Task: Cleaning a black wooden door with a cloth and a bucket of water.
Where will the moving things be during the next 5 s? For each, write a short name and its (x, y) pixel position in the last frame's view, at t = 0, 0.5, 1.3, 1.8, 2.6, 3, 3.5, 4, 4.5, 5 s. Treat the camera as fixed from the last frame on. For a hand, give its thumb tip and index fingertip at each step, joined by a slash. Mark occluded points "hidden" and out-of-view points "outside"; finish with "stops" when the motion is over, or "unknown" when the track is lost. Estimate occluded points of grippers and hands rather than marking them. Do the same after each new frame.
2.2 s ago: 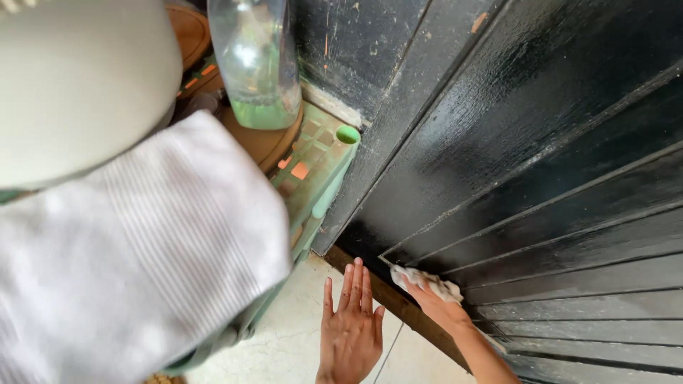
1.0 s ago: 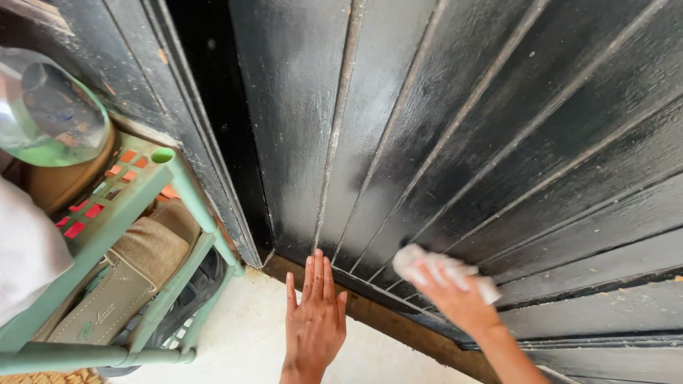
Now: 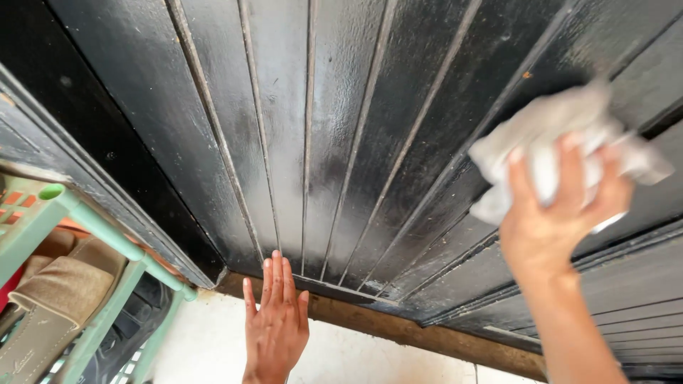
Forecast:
white cleaning cloth: (555, 149) (439, 283) (417, 297) (386, 295) (411, 296) (438, 303) (526, 263) (433, 304) (439, 313) (452, 284)
left hand: (302, 292)/(281, 260) (308, 296)/(287, 265) (312, 294)/(289, 265) (311, 298)/(289, 267) (321, 294)/(301, 263) (326, 291)/(305, 259) (336, 289)/(317, 257) (341, 289)/(323, 257) (344, 286)/(327, 253) (348, 289)/(330, 254)
right hand: (525, 176)/(521, 160) (408, 294)/(407, 277) (409, 306)/(399, 293) (386, 308)/(366, 298) (413, 312)/(396, 296) (448, 316)/(425, 302) (503, 270)/(506, 260) (443, 311)/(427, 301) (444, 322)/(431, 312) (466, 305)/(448, 285)

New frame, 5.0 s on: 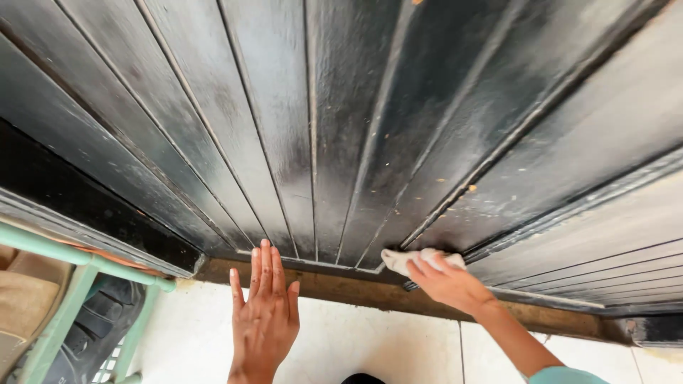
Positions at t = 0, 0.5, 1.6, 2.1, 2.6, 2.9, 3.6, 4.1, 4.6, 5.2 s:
white cleaning cloth: (418, 260) (530, 156) (586, 157) outside outside (490, 265) (388, 294) (392, 292) (380, 280) (392, 284)
left hand: (294, 283)/(271, 249) (294, 283)/(268, 246) (276, 303)/(243, 258) (274, 291)/(253, 242) (299, 282)/(290, 237) (329, 285)/(320, 245) (338, 290)/(329, 253) (335, 287)/(326, 251) (330, 286)/(320, 252) (324, 283)/(313, 247)
right hand: (433, 280)/(414, 261) (504, 171)/(498, 158) (557, 176)/(586, 146) outside outside (480, 263)/(502, 265) (405, 289)/(407, 285) (409, 289)/(406, 281) (397, 270)/(400, 266) (406, 280)/(400, 269)

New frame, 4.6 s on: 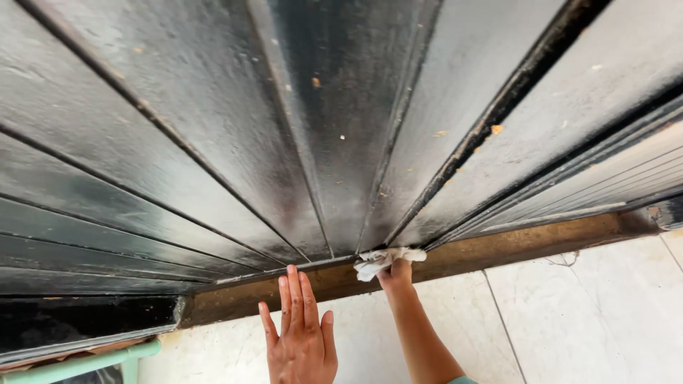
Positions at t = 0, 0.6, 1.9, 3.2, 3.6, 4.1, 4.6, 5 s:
white cleaning cloth: (384, 261) (398, 259) outside hidden hidden hidden hidden hidden
left hand: (327, 310)/(299, 275) (318, 310)/(287, 274) (311, 295)/(263, 255) unknown
right hand: (398, 244)/(400, 239) (411, 249)/(401, 240) (559, 66)/outside unknown

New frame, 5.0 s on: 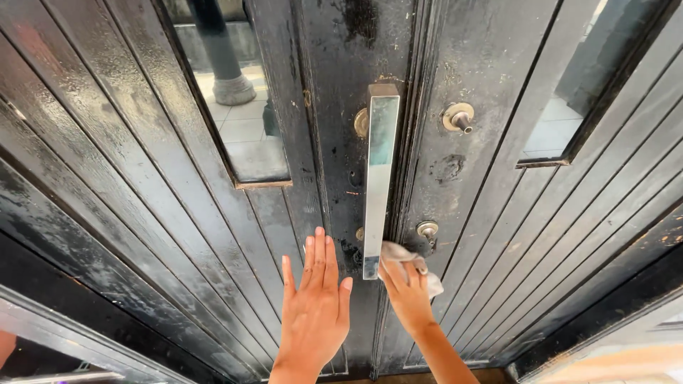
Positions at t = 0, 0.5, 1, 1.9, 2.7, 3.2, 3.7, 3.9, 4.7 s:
white cleaning cloth: (411, 267) (414, 225) (397, 291) (371, 280) (351, 304) (338, 319) (360, 321) (358, 308) (344, 348)
left hand: (345, 279)/(325, 240) (350, 275)/(328, 236) (350, 278)/(330, 238) (351, 259)/(349, 256) (317, 284)/(325, 279) (312, 302)/(327, 284) (344, 333)/(346, 296) (337, 313)/(340, 305) (327, 313)/(358, 302)
right hand: (391, 284)/(382, 262) (408, 246)/(404, 219) (392, 301)/(378, 275) (371, 297)/(370, 257) (344, 299)/(334, 265) (351, 296)/(343, 261) (366, 274)/(359, 259) (383, 264)/(374, 252) (366, 340)/(360, 301)

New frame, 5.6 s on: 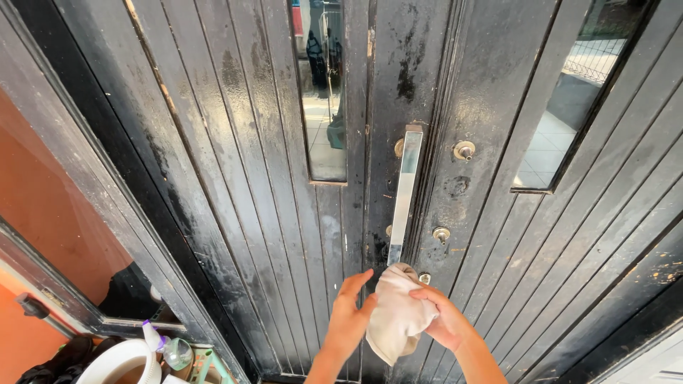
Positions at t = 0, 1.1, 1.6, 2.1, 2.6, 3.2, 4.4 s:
white cleaning cloth: (398, 314) (446, 191) (388, 150) (427, 148) (423, 165) (391, 239) (391, 228)
left hand: (375, 300)/(374, 275) (347, 209)/(342, 181) (330, 182)/(339, 143) (335, 182)/(345, 136) (360, 176)/(372, 132) (375, 164)/(380, 158) (374, 168)/(387, 155)
right hand: (416, 291)/(404, 282) (455, 190)/(454, 175) (405, 152)/(383, 131) (438, 137)/(433, 115) (434, 159)/(425, 136) (395, 240)/(394, 222) (393, 235)/(399, 215)

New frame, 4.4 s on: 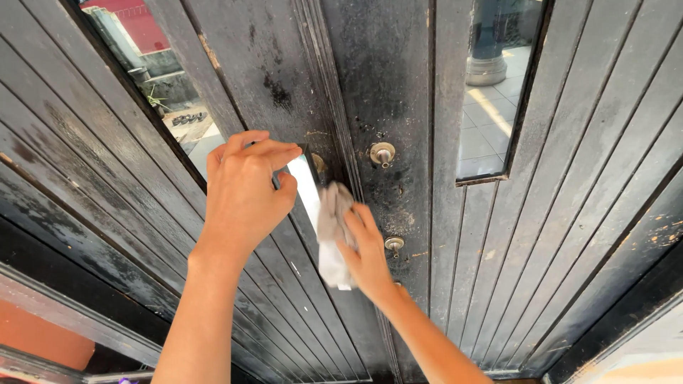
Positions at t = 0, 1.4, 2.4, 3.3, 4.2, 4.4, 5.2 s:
white cleaning cloth: (337, 235) (348, 238) (330, 261) (368, 305) (343, 267) (323, 210) (247, 154)
left hand: (280, 176)/(295, 155) (272, 185)/(293, 155) (282, 179)/(301, 153) (286, 188)/(300, 158) (263, 190)/(276, 143) (236, 191)/(248, 138) (176, 180)/(172, 122)
right hand: (341, 242)/(344, 218) (354, 240)/(354, 210) (340, 280)/(320, 271) (375, 298)/(366, 294) (363, 292)/(331, 271) (344, 244)/(303, 221) (243, 185)/(237, 173)

